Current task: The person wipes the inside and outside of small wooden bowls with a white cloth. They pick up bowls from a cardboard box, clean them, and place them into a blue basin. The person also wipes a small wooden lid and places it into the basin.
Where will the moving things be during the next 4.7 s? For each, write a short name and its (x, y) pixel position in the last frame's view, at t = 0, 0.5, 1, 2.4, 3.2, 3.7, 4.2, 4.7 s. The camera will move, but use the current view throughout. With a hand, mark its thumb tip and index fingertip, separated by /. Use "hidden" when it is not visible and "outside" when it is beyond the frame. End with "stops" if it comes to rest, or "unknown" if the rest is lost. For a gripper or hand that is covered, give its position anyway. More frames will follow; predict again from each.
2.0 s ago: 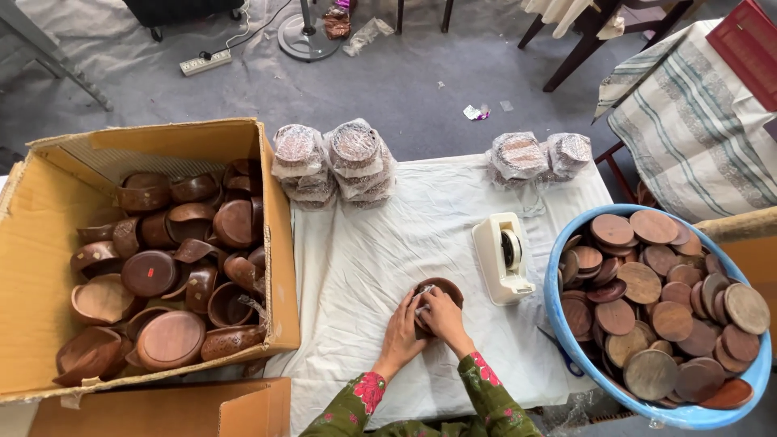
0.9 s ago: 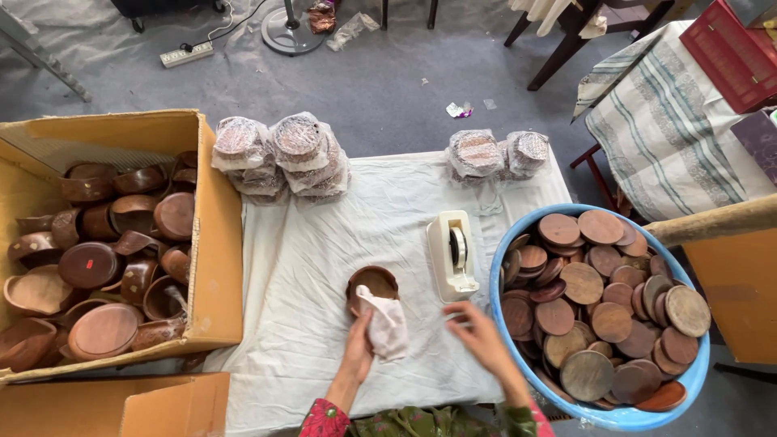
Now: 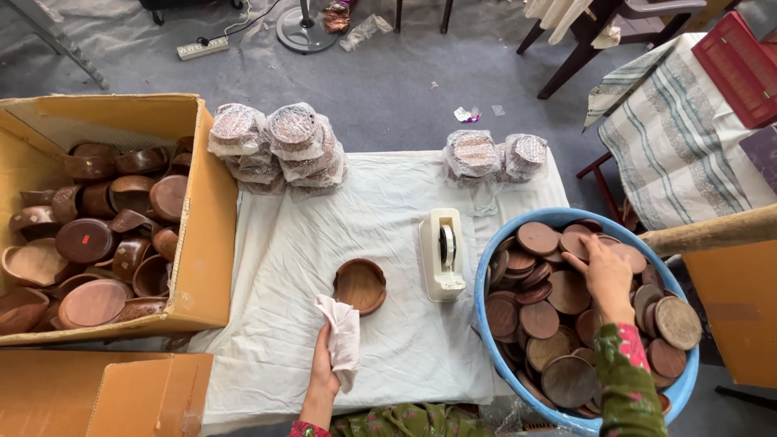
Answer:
white wiping cloth: (342, 336) (328, 318) (336, 294) (351, 290) (373, 303) (344, 314) (347, 304) (356, 300)
flower-carved wooden disc: (577, 244) (571, 253) (344, 294) (362, 307) (356, 300) (352, 295) (346, 297) (340, 299)
left hand: (327, 324)/(343, 317) (303, 318)/(326, 299) (349, 311)/(358, 289) (354, 293)/(348, 279) (386, 347)/(369, 282) (331, 289)/(357, 286) (325, 290)/(359, 279) (334, 288)/(352, 269)
right hand: (565, 257)/(584, 235) (618, 255)/(571, 241) (357, 318)/(353, 291) (384, 298)/(366, 293) (409, 297)/(382, 289) (349, 306)/(356, 278) (343, 321)/(349, 282) (363, 311)/(353, 280)

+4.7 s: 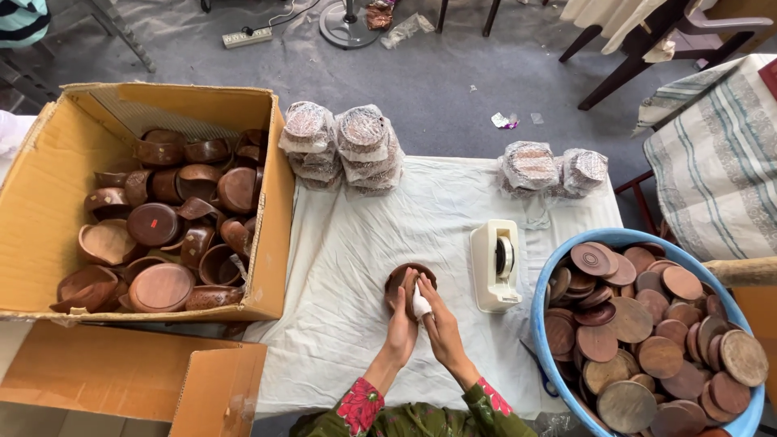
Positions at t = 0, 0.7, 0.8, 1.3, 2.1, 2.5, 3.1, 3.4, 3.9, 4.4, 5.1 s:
white wiping cloth: (420, 302) (415, 307) (404, 313) (411, 320) (441, 329) (581, 332) (615, 288) (600, 269) (634, 284) (590, 320) (480, 320)
flower-carved wooden disc: (413, 301) (424, 294) (419, 294) (409, 297) (419, 293) (582, 290) (615, 346) stops
dark ring-patterned wooden disc: (590, 259) (590, 259) (590, 259) (590, 259) (590, 259) (590, 259) (590, 259) (582, 256) (603, 273) (544, 305) (459, 351)
small carved wooden disc: hidden hidden hidden hidden hidden hidden hidden hidden hidden (562, 286) (476, 288)
left hand: (398, 289)/(413, 271) (401, 288)/(419, 274) (397, 284)/(420, 276) (389, 292)/(404, 279) (405, 288)/(403, 279) (418, 307)/(421, 299) (388, 316)/(393, 311) (380, 315)/(386, 310) (377, 313)/(383, 309) (411, 309)/(416, 302) (451, 344)/(446, 329)
right hand: (425, 314)/(419, 282) (431, 322)/(418, 297) (419, 327)/(403, 309) (426, 329)/(413, 314) (450, 326)/(444, 312) (597, 332)/(602, 315) (622, 271)/(637, 256) (597, 250)/(612, 239) (647, 276)/(643, 269) (586, 294)/(591, 277) (481, 301)/(489, 296)

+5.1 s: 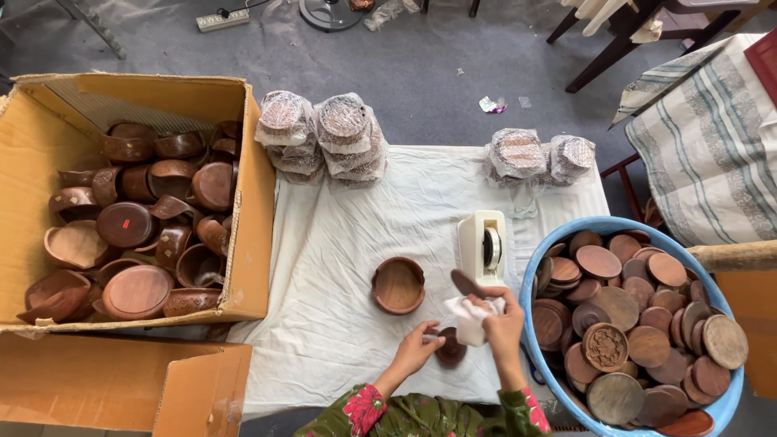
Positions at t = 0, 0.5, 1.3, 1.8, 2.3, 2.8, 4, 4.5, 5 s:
white wiping cloth: (471, 317) (460, 293) (444, 285) (460, 298) (467, 306) (573, 314) (551, 317) (598, 307) (582, 300)
small carved wooden disc: (467, 285) (399, 303) (417, 284) (396, 281) (403, 288) stops
left hand: (443, 339)/(438, 324) (376, 293)/(412, 287) (435, 303)/(429, 270) (396, 296)/(390, 273) (425, 314)/(410, 282) (370, 302)/(363, 282) (370, 309)/(367, 293) (368, 309)/(367, 294) (418, 305)/(423, 294)
right hand: (472, 298)/(480, 292) (461, 291)/(464, 280) (442, 292)/(430, 283) (463, 297)/(464, 288) (471, 308)/(472, 299) (571, 317)/(586, 308) (555, 333)/(567, 308) (573, 310)/(595, 313) (547, 297)/(557, 289)

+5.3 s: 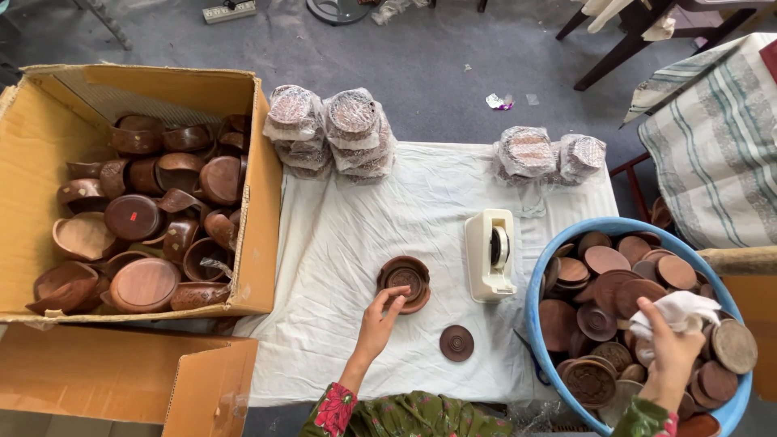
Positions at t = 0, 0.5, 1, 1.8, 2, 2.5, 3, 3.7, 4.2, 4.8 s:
white wiping cloth: (677, 314) (501, 296) (613, 297) (382, 289) (407, 276) (444, 303) (406, 288) (422, 285) (439, 335) (450, 295)
reddish carved wooden disc: (616, 293) (441, 306) (408, 295) (423, 296) (409, 302) (423, 290) (408, 302) (411, 285) (425, 295) (421, 300)
plain reddish wooden disc: (640, 300) (469, 295) (581, 300) (593, 292) stops
left hand: (404, 297)/(409, 289) (425, 278)/(459, 276) (378, 270)/(415, 259) (390, 278)/(427, 262) (373, 280)/(418, 267) (410, 280)/(385, 253) (384, 273)/(415, 258) (399, 295)/(405, 261) (443, 323)/(423, 268) (429, 331)/(411, 272)
right hand: (645, 302)/(663, 299) (474, 298)/(486, 284) (598, 297)/(648, 301) (377, 341)/(379, 295) (407, 315)/(413, 273) (439, 290)/(433, 279) (424, 303)/(425, 280) (419, 305)/(417, 296) (449, 302)/(431, 301) (440, 294)/(444, 288)

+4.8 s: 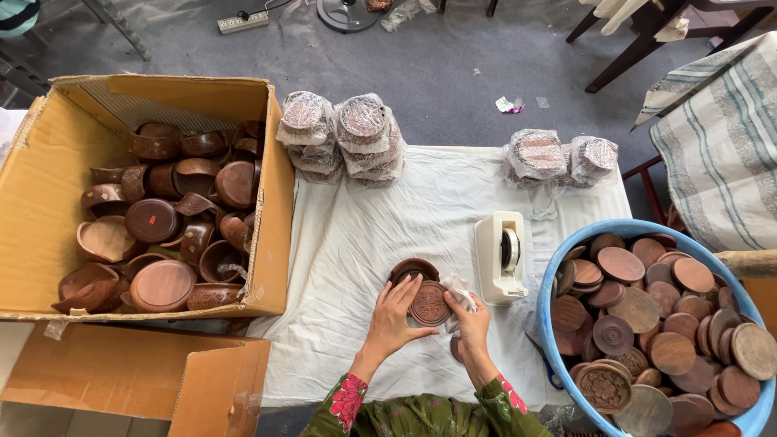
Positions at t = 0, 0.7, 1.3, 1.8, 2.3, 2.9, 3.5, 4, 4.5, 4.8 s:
white wiping cloth: (459, 297) (473, 289) (446, 293) (442, 290) (424, 304) (436, 318) (420, 308) (423, 299) (421, 318) (389, 297)
reddish carved wooden disc: (430, 302) (418, 284) stops
left hand: (438, 333)/(419, 274) (427, 308)/(403, 260) (416, 308)/(384, 263) (418, 303)/(381, 265) (412, 294)/(417, 286) (422, 320)/(422, 306) (421, 315)/(422, 307) (427, 323)/(421, 293) (413, 320)/(412, 316) (384, 302)/(382, 296)
right hand: (448, 296)/(453, 290) (461, 285)/(471, 279) (436, 290)/(443, 287) (442, 294)/(450, 287) (442, 311)/(440, 293) (475, 305)/(472, 292) (439, 312)/(440, 293) (422, 302)/(420, 286) (445, 315)/(445, 301) (641, 312)/(658, 307)

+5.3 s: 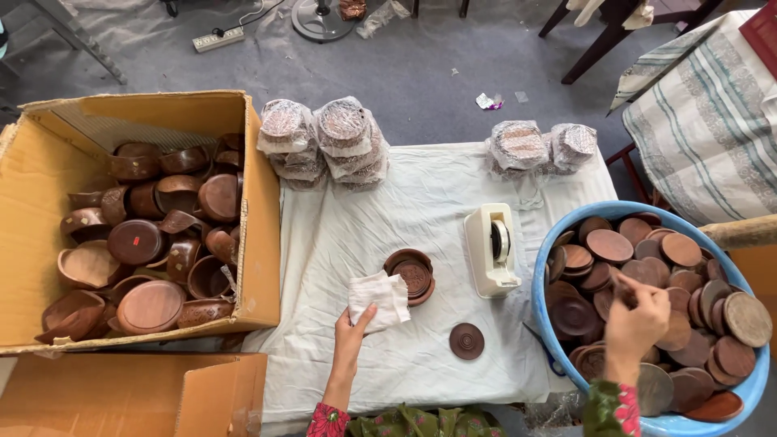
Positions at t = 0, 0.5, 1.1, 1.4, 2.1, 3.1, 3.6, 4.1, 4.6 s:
white wiping cloth: (379, 300) (382, 301) (426, 291) (435, 290) (435, 298) (431, 284) (434, 295) (425, 296) (385, 303)
plain brown wooden disc: (626, 289) (441, 298) (446, 292) hidden hidden hidden hidden (438, 310) (433, 286)
left hand: (372, 307)/(372, 302) (375, 308)/(373, 303) (441, 325)/(422, 285) (434, 318)/(432, 288) (442, 345)/(436, 291) (443, 323)/(430, 276) (448, 335)/(436, 287) (440, 343)/(425, 290) (366, 304)/(373, 302)
right hand: (616, 285)/(622, 277) (449, 310)/(453, 308) (432, 297)/(454, 266) (456, 288)/(442, 266) (468, 295)/(430, 280) (463, 296)/(426, 280) (464, 301)/(427, 287) (462, 304)/(434, 292) (454, 275)/(443, 270)

